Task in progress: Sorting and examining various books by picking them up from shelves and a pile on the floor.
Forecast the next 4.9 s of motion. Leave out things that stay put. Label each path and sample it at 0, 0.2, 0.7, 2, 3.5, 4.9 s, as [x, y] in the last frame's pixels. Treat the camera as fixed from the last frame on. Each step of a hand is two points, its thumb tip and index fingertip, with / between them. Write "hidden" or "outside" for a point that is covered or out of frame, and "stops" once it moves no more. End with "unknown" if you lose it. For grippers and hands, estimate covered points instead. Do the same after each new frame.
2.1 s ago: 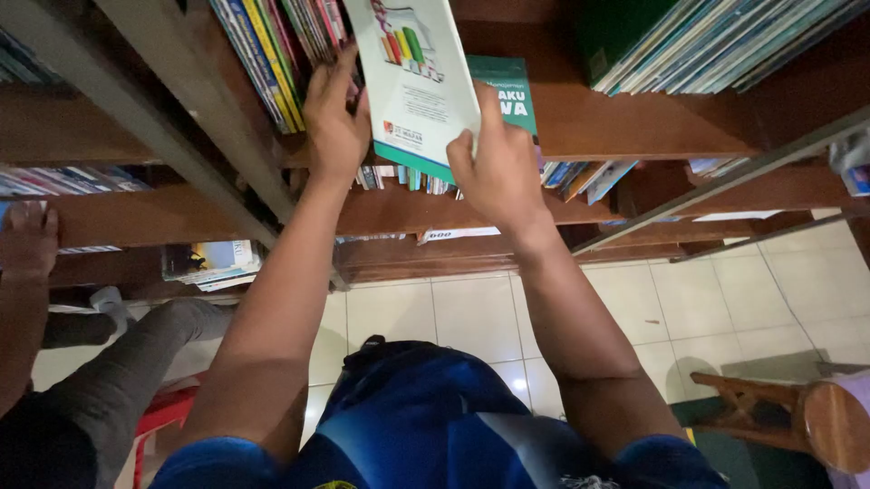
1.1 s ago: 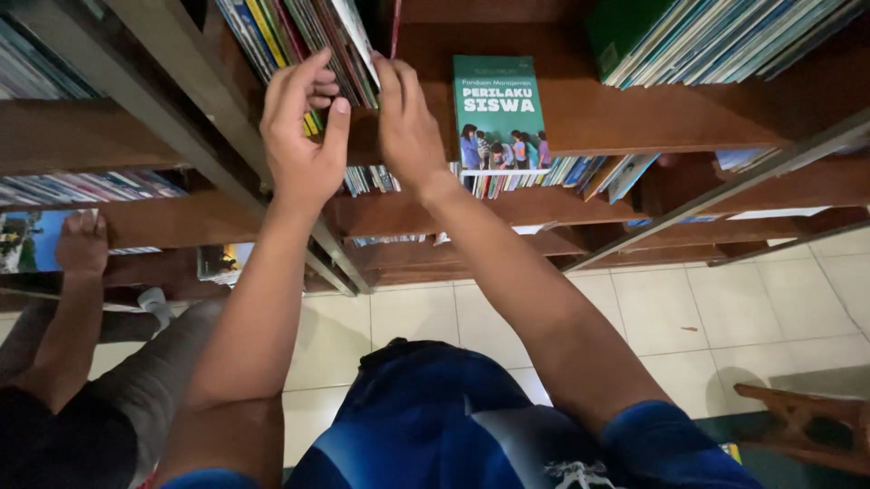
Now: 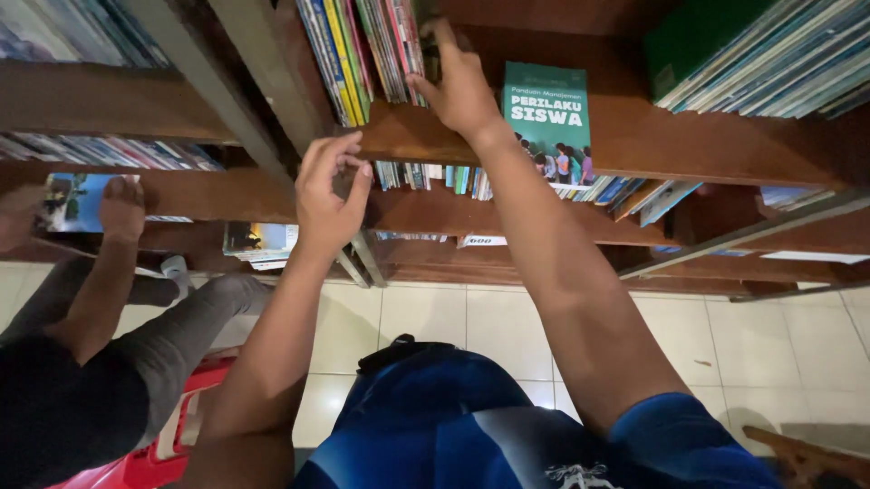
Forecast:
left hand: [364, 169]/[359, 136] [385, 177]/[384, 151] [462, 233]/[471, 207] outside outside outside
right hand: [414, 83]/[424, 30] [411, 97]/[431, 47] [485, 214]/[486, 180] outside outside outside

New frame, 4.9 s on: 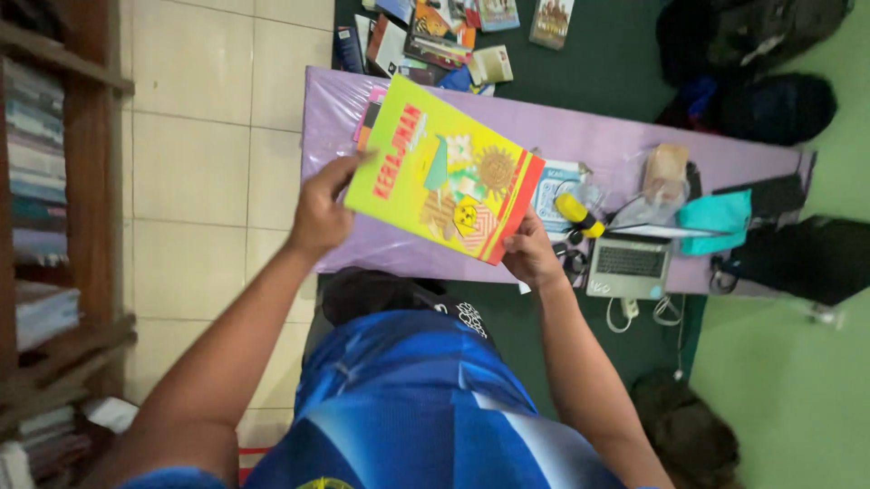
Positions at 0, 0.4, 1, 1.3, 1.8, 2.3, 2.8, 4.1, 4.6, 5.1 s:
yellow-green Kerajinan Tangan book: [446, 170] [495, 213] [535, 241] [533, 251] [494, 257] [352, 314] [36, 431] outside outside outside
left hand: [362, 184]/[378, 164] [407, 223]/[414, 181] [499, 306]/[481, 243] [496, 309]/[483, 247] [464, 321]/[437, 266] [339, 371]/[296, 339] [90, 469]/[26, 464] outside unknown
right hand: [502, 244]/[508, 205] [516, 304]/[515, 273] [549, 315]/[547, 289] [558, 316]/[559, 290] [530, 309]/[530, 290] [429, 325]/[418, 304] [224, 358]/[199, 332] outside outside outside

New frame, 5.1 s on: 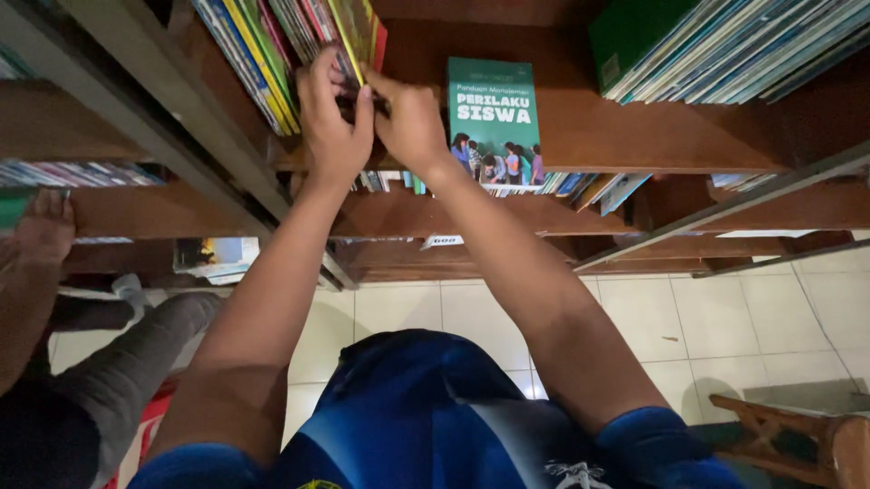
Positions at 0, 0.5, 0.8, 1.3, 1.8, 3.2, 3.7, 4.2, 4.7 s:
yellow-green Kerajinan Tangan book: [356, 34] [447, 67] [427, 90] [393, 66] [332, 26] [360, 41] [367, 62] hidden hidden
left hand: [361, 86]/[335, 47] [368, 105]/[344, 47] [373, 111]/[346, 49] [356, 115]/[356, 51] [332, 92]/[330, 59] [361, 101]/[331, 67] [440, 262]/[438, 245] [482, 416]/[513, 405] outside
right hand: [381, 111]/[365, 68] [455, 151]/[473, 121] [472, 167]/[486, 151] [452, 146]/[457, 116] [375, 113]/[380, 79] [373, 147]/[372, 78] [440, 257]/[443, 232] outside outside

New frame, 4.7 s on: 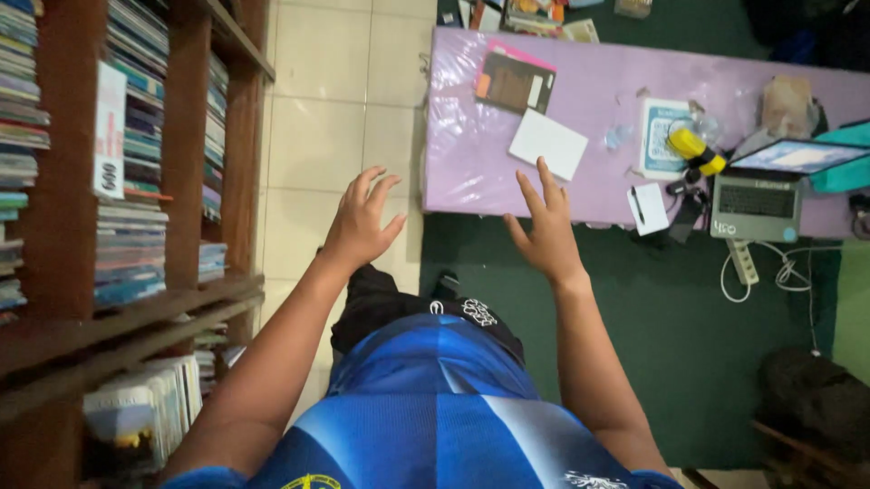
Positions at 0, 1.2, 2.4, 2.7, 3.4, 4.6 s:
white 100 Penciptaan Terbesar book: [548, 144] [548, 144] [548, 144] [548, 144] [548, 139] [627, 132]
left hand: [402, 219]/[398, 180] [425, 252]/[420, 217] [518, 233]/[528, 202] [543, 195]/[554, 167] [510, 161]/[496, 144] [585, 131]/[580, 104]
right hand: [505, 218]/[516, 172] [537, 240]/[544, 203] [615, 267]/[631, 234] [633, 226]/[649, 195] [573, 144]/[574, 126] [672, 126]/[693, 123]

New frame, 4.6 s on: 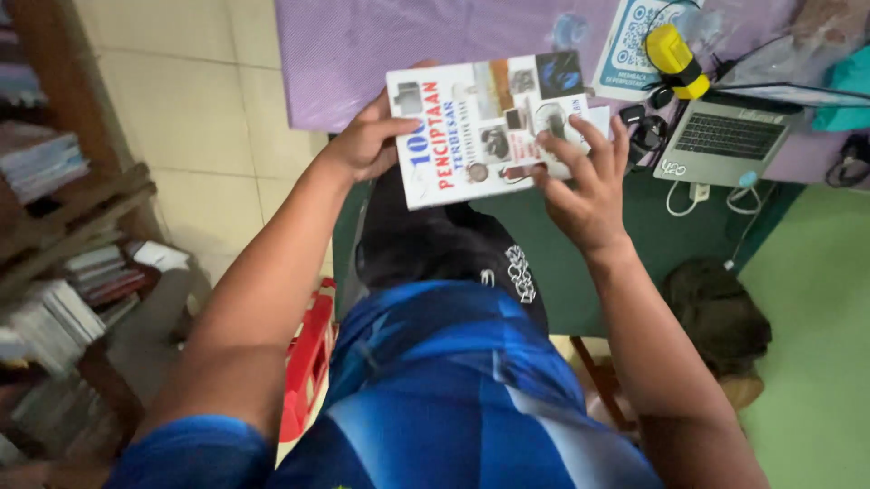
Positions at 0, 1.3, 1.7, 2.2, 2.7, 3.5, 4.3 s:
white 100 Penciptaan Terbesar book: [492, 129] [714, 306] [713, 313] [708, 337] [692, 351] [694, 346] [405, 285]
left hand: [416, 134]/[428, 68] [611, 320]/[621, 261] [608, 328]/[625, 298] [604, 354]/[623, 325] [588, 361]/[604, 330] [603, 370]/[618, 339] [372, 350]/[361, 317]
right hand: [533, 158]/[553, 171] [707, 340]/[730, 319] [712, 360]/[739, 338] [707, 373]/[730, 351] [702, 395]/[720, 376] [694, 374]/[707, 354] [457, 293]/[447, 284]

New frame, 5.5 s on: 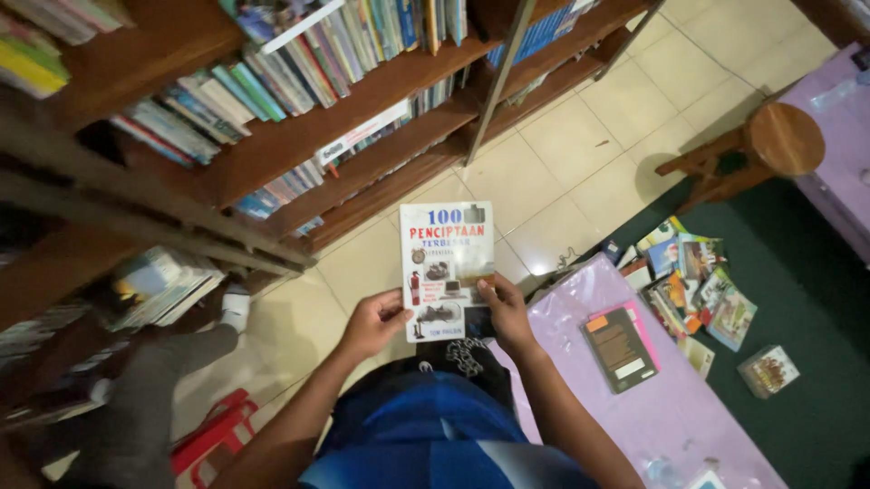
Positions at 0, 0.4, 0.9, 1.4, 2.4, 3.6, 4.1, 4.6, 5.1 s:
white 100 Penciptaan Terbesar book: [449, 272] [500, 168] [562, 116] [642, 63] [738, 14] [550, 49] [469, 109] [496, 98] [503, 107]
left hand: [412, 316]/[410, 291] [453, 203]/[450, 185] [511, 145]/[511, 128] [588, 78]/[595, 57] [691, 51]/[681, 30] [536, 112]/[503, 84] [474, 145]/[435, 123] [486, 155]/[475, 128] [481, 141]/[501, 120]
right hand: [478, 282]/[472, 284] [527, 177]/[531, 193] [591, 120]/[584, 135] [662, 91]/[679, 74] [767, 32]/[782, 12] [586, 49]/[583, 21] [505, 102]/[494, 78] [545, 58]/[509, 93] [546, 88]/[530, 94]

